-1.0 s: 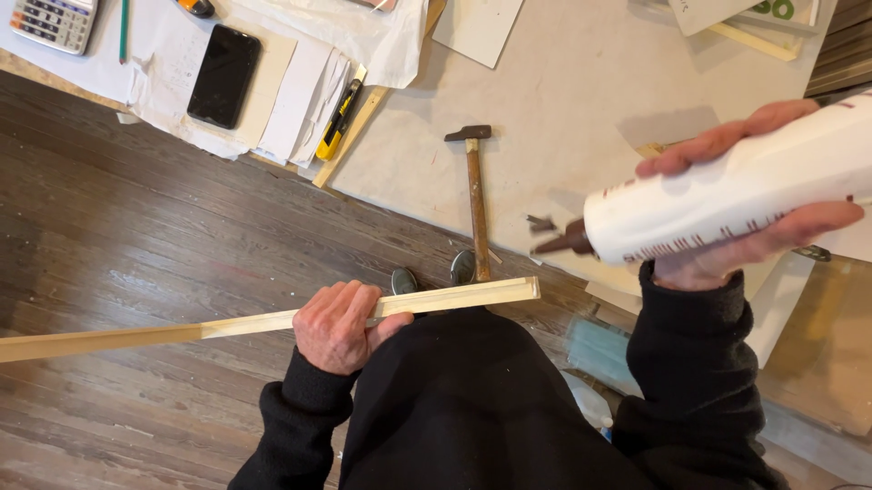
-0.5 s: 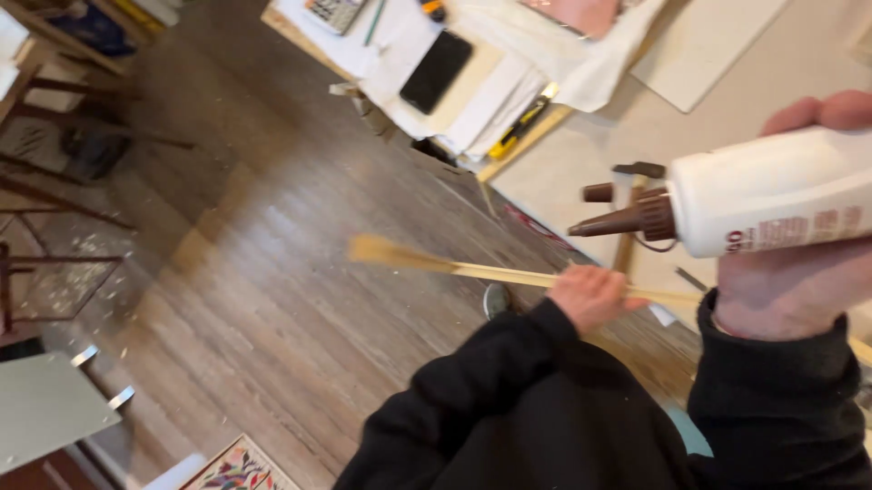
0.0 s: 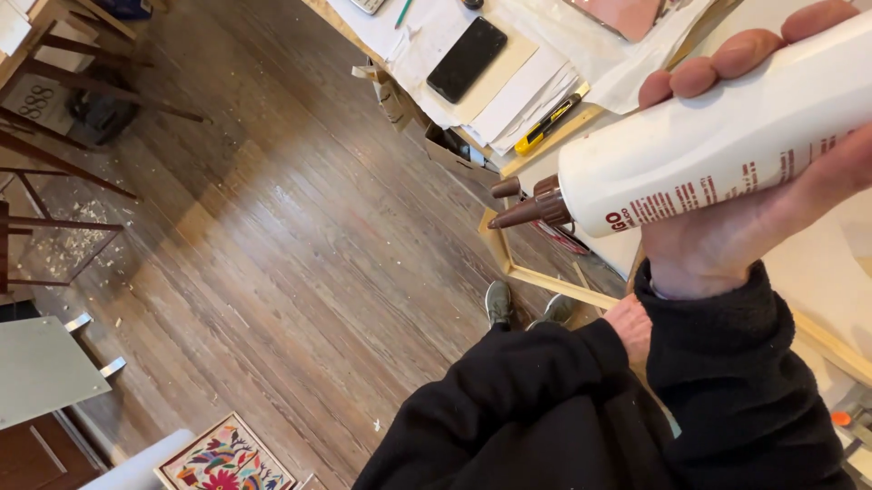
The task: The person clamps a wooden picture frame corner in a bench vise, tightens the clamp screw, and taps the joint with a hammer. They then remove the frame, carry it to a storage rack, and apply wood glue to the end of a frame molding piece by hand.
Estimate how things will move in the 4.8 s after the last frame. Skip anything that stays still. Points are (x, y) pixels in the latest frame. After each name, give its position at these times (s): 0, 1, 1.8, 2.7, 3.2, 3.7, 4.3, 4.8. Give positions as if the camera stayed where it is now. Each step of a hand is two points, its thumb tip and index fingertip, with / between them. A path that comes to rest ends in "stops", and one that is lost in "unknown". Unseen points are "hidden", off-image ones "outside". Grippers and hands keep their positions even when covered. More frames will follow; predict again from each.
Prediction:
white glue bottle with brown nozzle: (722, 140) (728, 166) hidden outside stops
L-shaped wooden frame molding piece: (542, 282) (541, 279) (473, 301) (485, 293) (511, 263) stops
left hand: (663, 323)/(663, 325) (652, 331)/(652, 328) (617, 318)/(579, 313) (603, 280)/(573, 277) (633, 278)/(600, 265) (639, 281)/(601, 267) stops
right hand: outside/(824, 175) (870, 170)/(796, 52) unknown

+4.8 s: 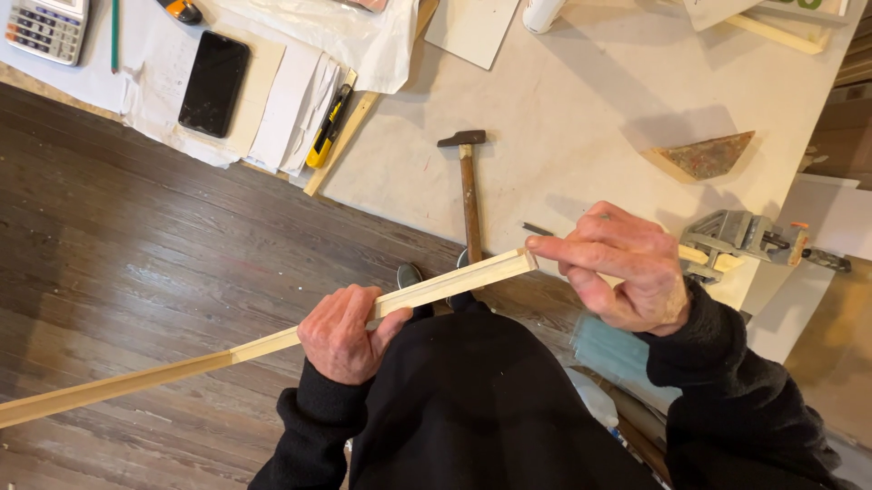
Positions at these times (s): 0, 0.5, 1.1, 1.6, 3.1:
right hand: (571, 260)/(536, 242) (563, 258)/(530, 245) (579, 260)/(545, 258) stops

